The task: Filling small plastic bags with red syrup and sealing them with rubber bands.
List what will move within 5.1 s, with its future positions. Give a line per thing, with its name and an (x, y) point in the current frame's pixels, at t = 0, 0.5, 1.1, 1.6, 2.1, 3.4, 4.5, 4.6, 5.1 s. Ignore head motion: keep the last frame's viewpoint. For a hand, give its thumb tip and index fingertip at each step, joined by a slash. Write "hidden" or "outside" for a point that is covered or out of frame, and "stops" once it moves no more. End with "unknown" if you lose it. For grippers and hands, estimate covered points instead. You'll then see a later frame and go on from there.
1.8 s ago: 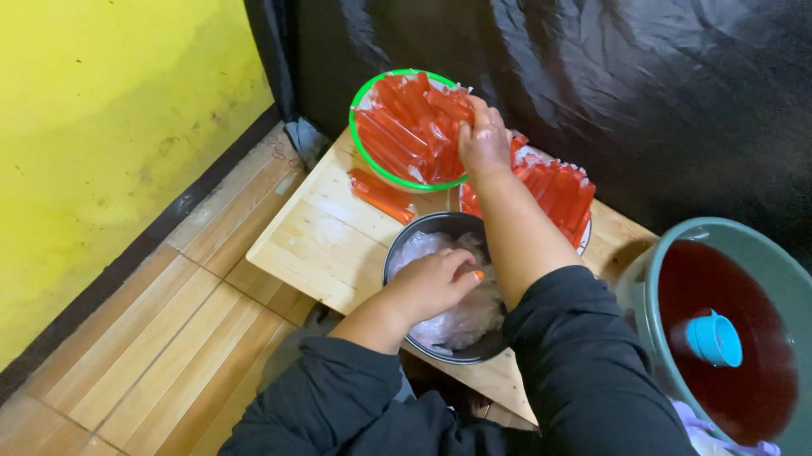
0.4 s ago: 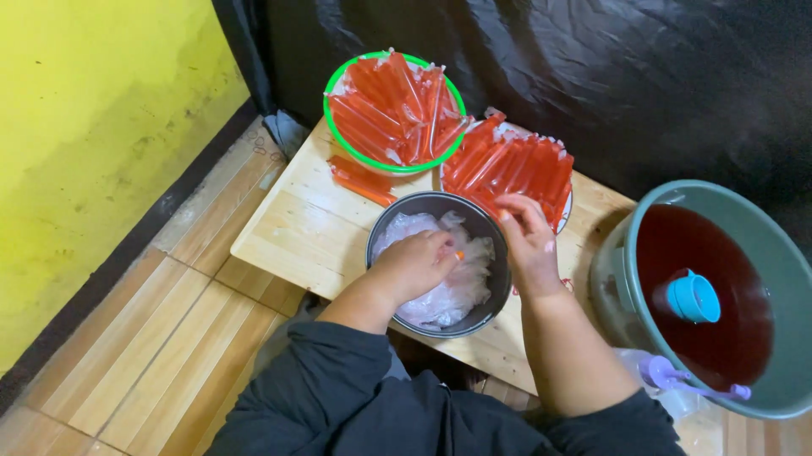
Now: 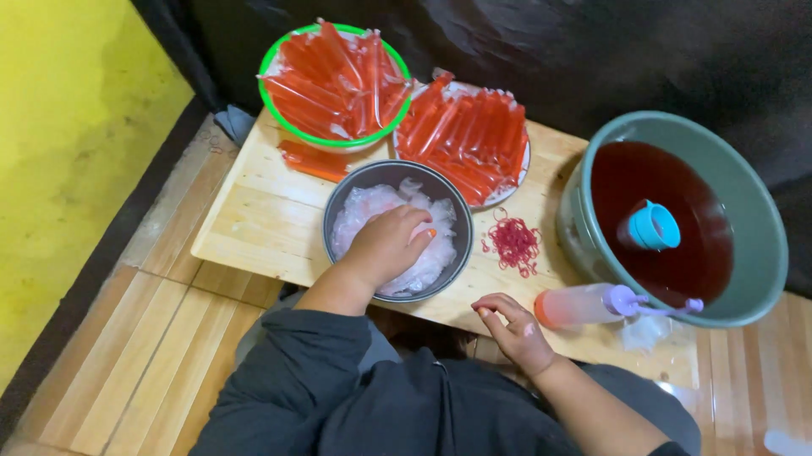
translucent squeeze bottle: (575, 305) (575, 305) (546, 325) (565, 371) (589, 413) (536, 369) (538, 387) (533, 370) (533, 327)
purple nozzle cap: (622, 300) (622, 300) (582, 310) (612, 363) (664, 428) (590, 372) (622, 351) (599, 328) (570, 311)
left hand: (431, 232)/(430, 219) (490, 298)/(499, 286) (519, 357)/(523, 288) (523, 387)/(530, 326) (519, 414)/(542, 352) (496, 388)/(517, 329) (514, 411)/(514, 336) (510, 395)/(509, 324) (518, 353)/(509, 280)
right hand: (478, 310)/(472, 306) (580, 328)/(588, 339) (528, 334)/(548, 303) (597, 337)/(598, 319) (648, 431)/(620, 376) (567, 384)/(562, 365) (608, 357)/(627, 333) (587, 341)/(601, 320) (561, 314)/(578, 295)

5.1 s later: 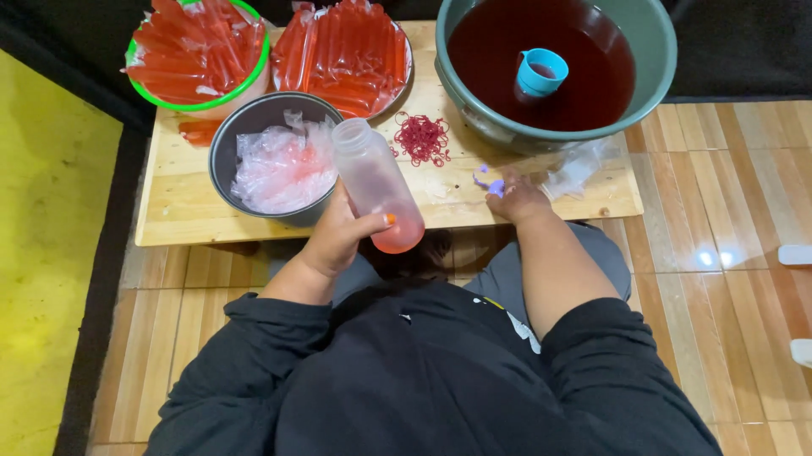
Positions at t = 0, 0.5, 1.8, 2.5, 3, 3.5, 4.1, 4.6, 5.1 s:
translucent squeeze bottle: (377, 186) (400, 149) outside outside (519, 6) (520, 15) (522, 15) (522, 12) (522, 1)
blue plastic cup: (540, 72) (540, 72) (547, 34) (559, 77) (558, 34) outside outside outside outside
left hand: (393, 220)/(370, 161) (410, 176)/(397, 124) (533, 13)/outside (533, 24)/outside (513, 33)/outside (511, 43)/(502, 2) (515, 42)/(505, 2) (514, 42)/(503, 1) (520, 33)/outside
right hand: (488, 193)/(506, 171) (544, 156)/(544, 146) (562, 27)/(567, 38) (549, 74)/(556, 63) (581, 33)/(579, 27) outside outside outside (582, 22)/outside

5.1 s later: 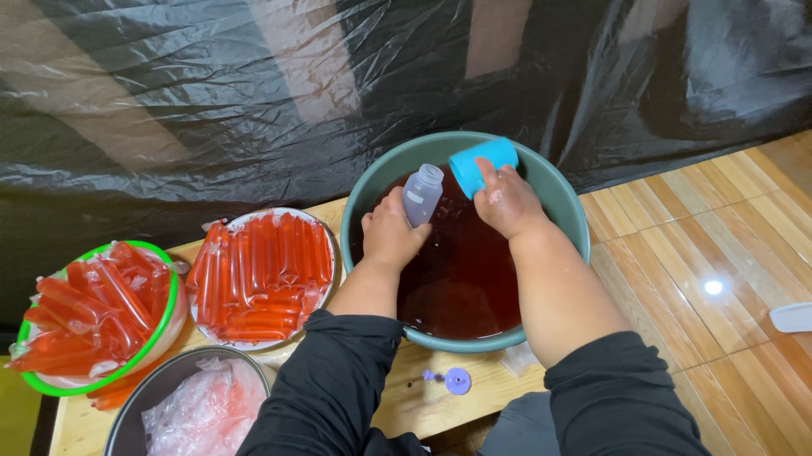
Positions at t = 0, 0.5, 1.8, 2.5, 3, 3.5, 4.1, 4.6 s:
blue plastic cup: (482, 166) (465, 228) (465, 157) (457, 148) (478, 214) (469, 185) (465, 159) (461, 152)
right hand: (485, 195)/(484, 162) (477, 217)/(470, 212) (482, 176)/(481, 154) (464, 184)/(456, 166) (475, 226)/(461, 207) (496, 183)/(490, 170) (484, 172)/(481, 156) (474, 174)/(471, 158)

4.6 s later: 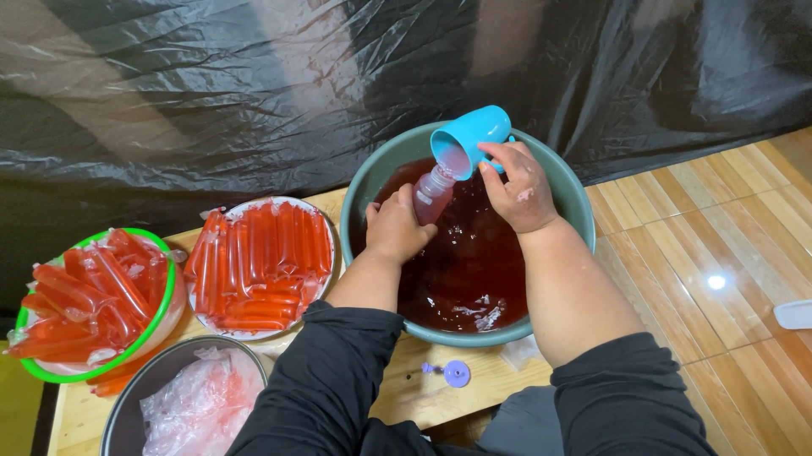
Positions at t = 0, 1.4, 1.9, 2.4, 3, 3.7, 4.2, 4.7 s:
translucent squeeze bottle: (430, 199) (429, 200) (400, 256) (357, 362) (358, 409) (353, 413) (346, 420) (344, 421)
purple nozzle cap: (457, 372) (457, 372) (449, 367) (453, 355) (342, 424) (345, 398) (338, 406) (336, 403)
blue plastic cup: (469, 139) (498, 213) stops
left hand: (430, 226)/(410, 190) (445, 232)/(407, 183) (419, 284)/(376, 239) (380, 393)/(340, 345) (371, 442)/(346, 391) (366, 444)/(345, 391) (360, 448)/(340, 407) (363, 445)/(341, 403)
right hand: (483, 163)/(480, 146) (501, 264)/(493, 253) (453, 387)/(449, 344) (452, 374)/(460, 345) (358, 436)/(326, 411) (335, 408)/(360, 385) (334, 415)/(358, 391) (327, 416)/(357, 393)

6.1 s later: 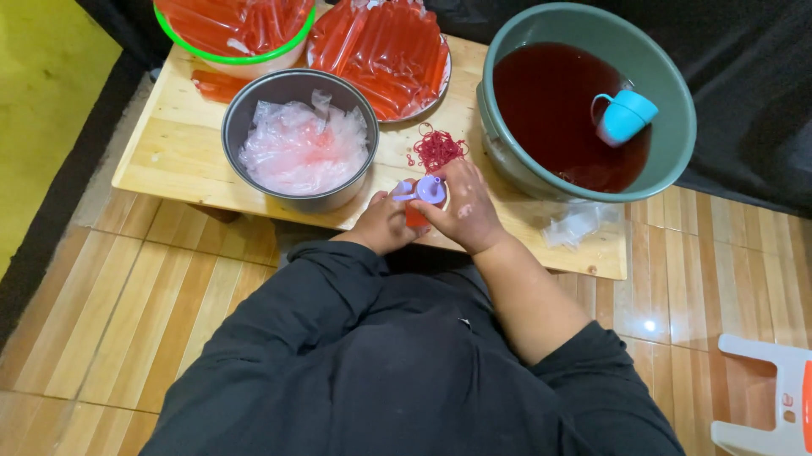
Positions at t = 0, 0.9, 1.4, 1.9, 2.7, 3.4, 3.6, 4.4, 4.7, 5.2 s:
translucent squeeze bottle: (420, 210) (419, 210) (419, 206) (416, 212) (478, 206) stops
purple nozzle cap: (430, 190) (430, 191) (428, 191) (434, 191) (506, 185) stops
small clear plastic bag: hidden hidden hidden hidden (271, 136) (325, 168) (317, 165) (333, 181) (348, 179) (349, 187)
left hand: (428, 233)/(424, 194) (425, 233)/(421, 185) (427, 230)/(418, 187) (365, 189)/(375, 174) (276, 124)/(278, 129) (320, 163)/(317, 168) (304, 152)/(317, 163) (346, 182)/(345, 180) (347, 191)/(344, 184) (345, 196)/(349, 186)
right hand: (414, 206)/(433, 179) (415, 205)/(442, 180) (415, 204)/(433, 177) (423, 218)/(454, 170) (518, 217)/(560, 188) (325, 196)/(318, 174) (321, 175)/(331, 175) (367, 182)/(376, 157) (356, 182)/(360, 175) (355, 194)/(361, 193)

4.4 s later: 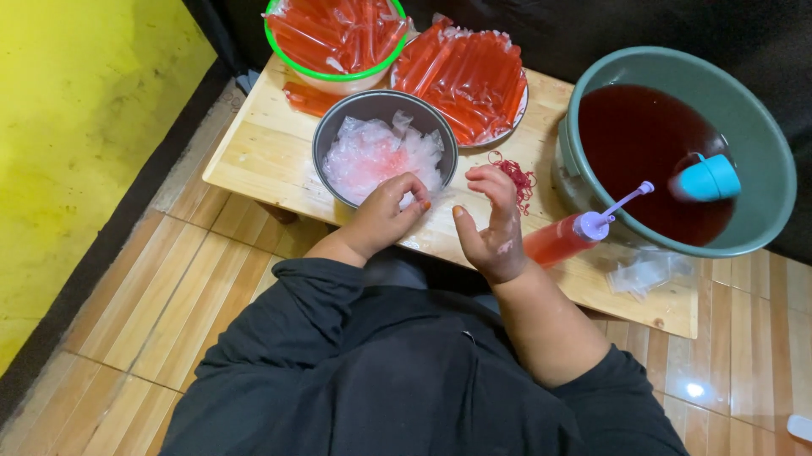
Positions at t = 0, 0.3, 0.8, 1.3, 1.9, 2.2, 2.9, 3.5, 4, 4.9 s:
translucent squeeze bottle: (553, 242) (553, 242) (553, 242) (553, 242) (553, 242) (553, 242) (526, 223) (514, 175) (521, 123) (508, 76)
purple nozzle cap: (593, 225) (593, 225) (593, 225) (593, 225) (593, 225) (593, 225) (533, 193) (464, 163) (434, 145) (414, 118)
small clear plastic bag: (414, 200) (432, 201) (429, 208) (429, 205) (412, 201) (405, 183) (413, 188) (405, 169) (411, 169) (399, 165)
left hand: (427, 203)/(425, 200) (426, 211)/(423, 204) (421, 215)/(425, 206) (421, 216)/(427, 207) (416, 204)/(417, 197) (418, 179)/(413, 176) (419, 182)/(418, 182) (408, 176)/(408, 169) (420, 173)/(424, 150) (412, 136)/(418, 125)
right hand: (455, 206)/(470, 184) (443, 205)/(450, 199) (438, 216)/(443, 216) (435, 220)/(432, 201) (498, 265)/(502, 246) (573, 276)/(611, 263) (500, 235)/(543, 189) (501, 200)/(501, 145) (509, 151)/(468, 112) (494, 104)/(449, 80)

